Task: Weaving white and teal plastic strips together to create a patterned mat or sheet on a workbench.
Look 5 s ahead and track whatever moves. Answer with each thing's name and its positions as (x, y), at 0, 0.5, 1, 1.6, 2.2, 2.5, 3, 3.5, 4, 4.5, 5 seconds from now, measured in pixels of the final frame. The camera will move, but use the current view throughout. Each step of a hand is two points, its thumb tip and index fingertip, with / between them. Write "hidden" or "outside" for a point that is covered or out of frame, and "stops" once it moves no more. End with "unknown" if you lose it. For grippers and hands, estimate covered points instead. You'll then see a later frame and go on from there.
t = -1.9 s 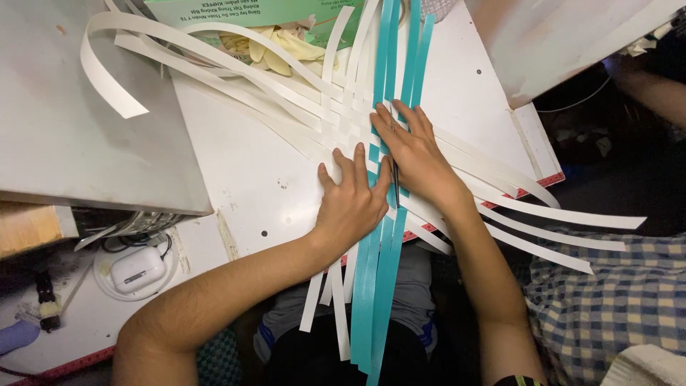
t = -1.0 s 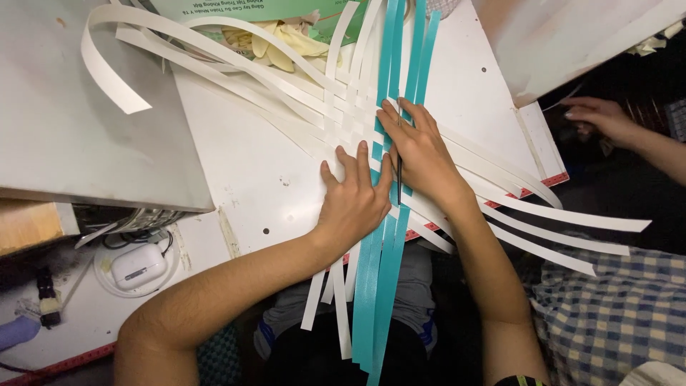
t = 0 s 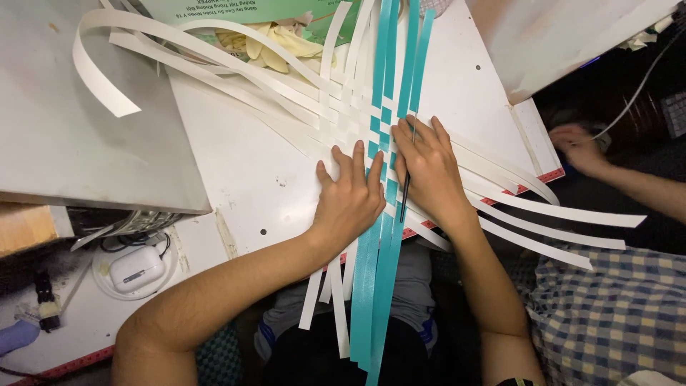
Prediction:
thin black-handled pick tool: (407, 181) (413, 185) (416, 210) (413, 215) (410, 214) (410, 213) (405, 217) (407, 214) (408, 210) (406, 211) (412, 206)
left hand: (376, 184)/(377, 151) (380, 185)/(378, 152) (381, 184)/(378, 153) (378, 186)/(370, 153) (377, 188)/(382, 157) (366, 195)/(372, 167) (319, 156)/(326, 142) (336, 167)/(340, 137) (338, 164)/(349, 132) (357, 166)/(358, 131) (386, 191)/(371, 136)
right hand: (400, 152)/(392, 126) (402, 159)/(391, 134) (403, 182)/(390, 161) (398, 190)/(387, 167) (397, 184)/(387, 158) (393, 187)/(385, 162) (392, 187)/(382, 162) (392, 186)/(382, 162) (389, 185)/(381, 163) (384, 187)/(379, 164) (391, 183)/(380, 156)

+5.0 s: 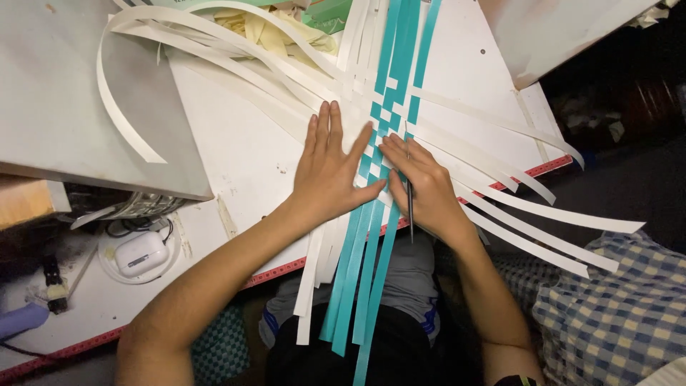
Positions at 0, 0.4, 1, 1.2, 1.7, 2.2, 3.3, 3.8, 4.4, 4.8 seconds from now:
thin black-handled pick tool: (409, 196) (442, 143) (423, 154) (400, 146) (407, 149) (392, 138) (392, 151) (405, 160) (395, 157) (400, 150)
left hand: (384, 181)/(369, 125) (385, 184)/(380, 133) stops
right hand: (389, 173)/(377, 146) (427, 118)/(424, 90) (404, 126)/(403, 100) (383, 122)/(380, 94) (388, 127)/(377, 101) (389, 119)/(362, 87) (377, 125)/(357, 102) (389, 136)/(369, 113) (383, 132)/(362, 109) (388, 124)/(372, 98)

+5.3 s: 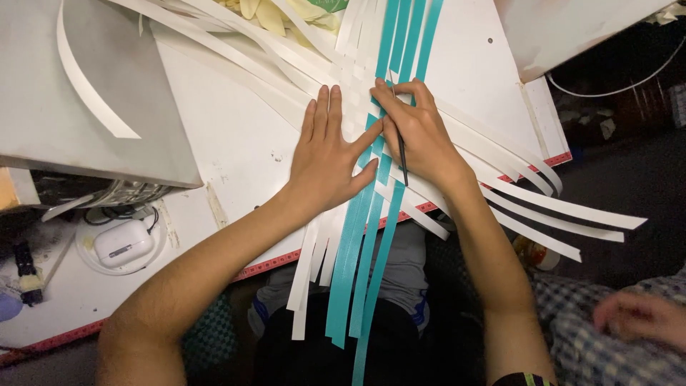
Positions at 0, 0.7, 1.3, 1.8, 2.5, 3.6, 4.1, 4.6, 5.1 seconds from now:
woven mat of white and teal plastic strips: (369, 119) (371, 118) (374, 118) (376, 117) (374, 119) (372, 119) (373, 119) (372, 121) (391, 108)
thin black-handled pick tool: (401, 145) (413, 142) (419, 144) (425, 145) (425, 145) (424, 142) (421, 141) (419, 144) (415, 154)
left hand: (377, 159)/(380, 121) (384, 151)/(372, 108) (382, 143)/(373, 100) (378, 134)/(384, 101) (372, 125)/(381, 110) (353, 145)/(379, 133) (342, 170)/(364, 155) (349, 170)/(373, 147) (373, 183)/(390, 157)
right hand: (388, 117)/(373, 89) (400, 121)/(376, 90) (403, 125)/(376, 92) (404, 125)/(380, 92) (381, 132)/(378, 89) (379, 142)/(377, 88) (376, 142)/(375, 89) (374, 150)/(374, 89) (399, 154)/(402, 95)

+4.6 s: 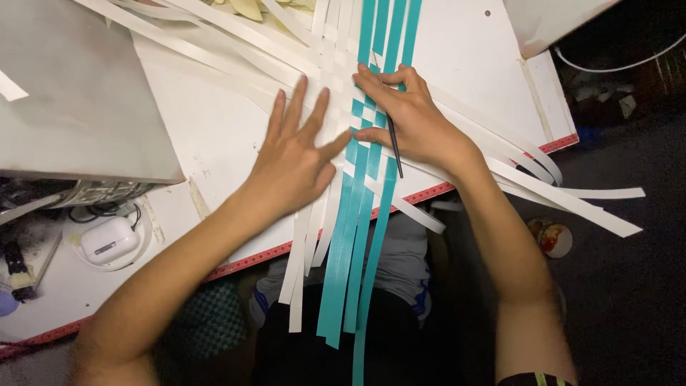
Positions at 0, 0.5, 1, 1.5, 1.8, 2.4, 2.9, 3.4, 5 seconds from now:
woven mat of white and teal plastic strips: (354, 107) (378, 92) (364, 94) (336, 105) (358, 120) stops
thin black-handled pick tool: (392, 132) (415, 136) (406, 130) (373, 134) (437, 108) (451, 79) stops
white earbud case with cord: (110, 241) (110, 241) (110, 241) (110, 241) (110, 241) (86, 250) (77, 259) (278, 303) (272, 245)
left hand: (331, 161)/(355, 136) (359, 173)/(374, 146) (354, 189)/(354, 145) (331, 187)/(332, 149) (292, 222)/(295, 197) (114, 270)/(78, 245) (101, 260)/(54, 241) (295, 314)/(290, 323) unknown
right hand: (357, 138)/(355, 73) (383, 143)/(385, 78) (371, 140)/(373, 72) (342, 131)/(335, 81) (435, 68)/(418, 32) (459, 81)/(435, 40) (377, 189)/(344, 179) (291, 333)/(261, 274) (289, 243)/(275, 223)

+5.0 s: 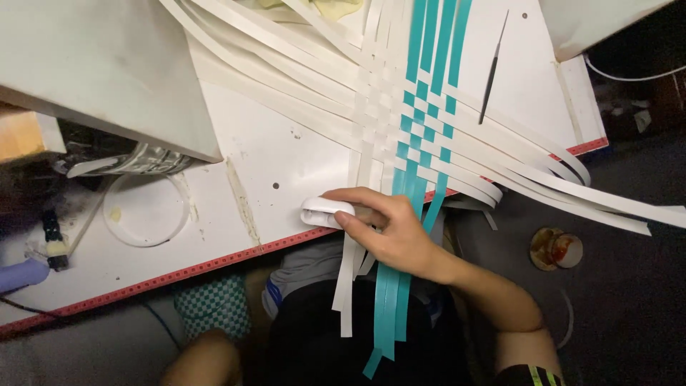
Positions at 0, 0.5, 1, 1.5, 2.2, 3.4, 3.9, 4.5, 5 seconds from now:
white earbud case with cord: (327, 212) (298, 226) (307, 324) (282, 296) (125, 234) (158, 183) stops
right hand: (343, 212)/(328, 194) (310, 230)/(296, 211) (318, 340)/(302, 311) (314, 318)/(303, 298) (473, 263)/(466, 249) (497, 257)/(487, 243) (410, 198)/(405, 180) (404, 195)/(402, 160) (394, 156)/(402, 139)

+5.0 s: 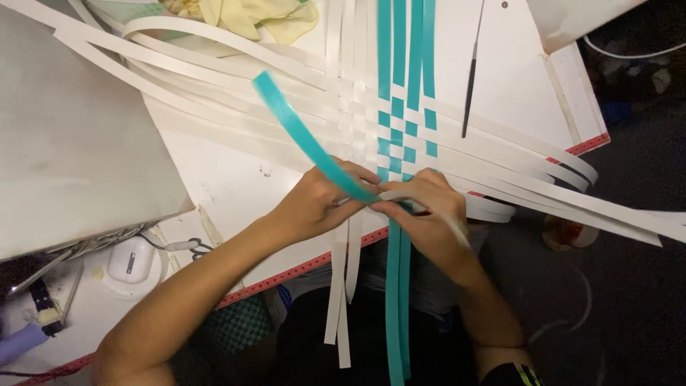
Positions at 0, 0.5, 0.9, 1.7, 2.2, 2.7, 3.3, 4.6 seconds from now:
left hand: (373, 201)/(382, 197) (373, 194)/(382, 191) (367, 185)/(378, 180) (367, 182)/(374, 176) (361, 197)/(374, 187) (345, 200)/(358, 196) (342, 207)/(355, 197) (339, 221)/(345, 206)
right hand: (371, 202)/(377, 185) (372, 196)/(375, 196) (386, 203)/(383, 202) (375, 199)/(375, 195) (374, 196)/(375, 195) stops

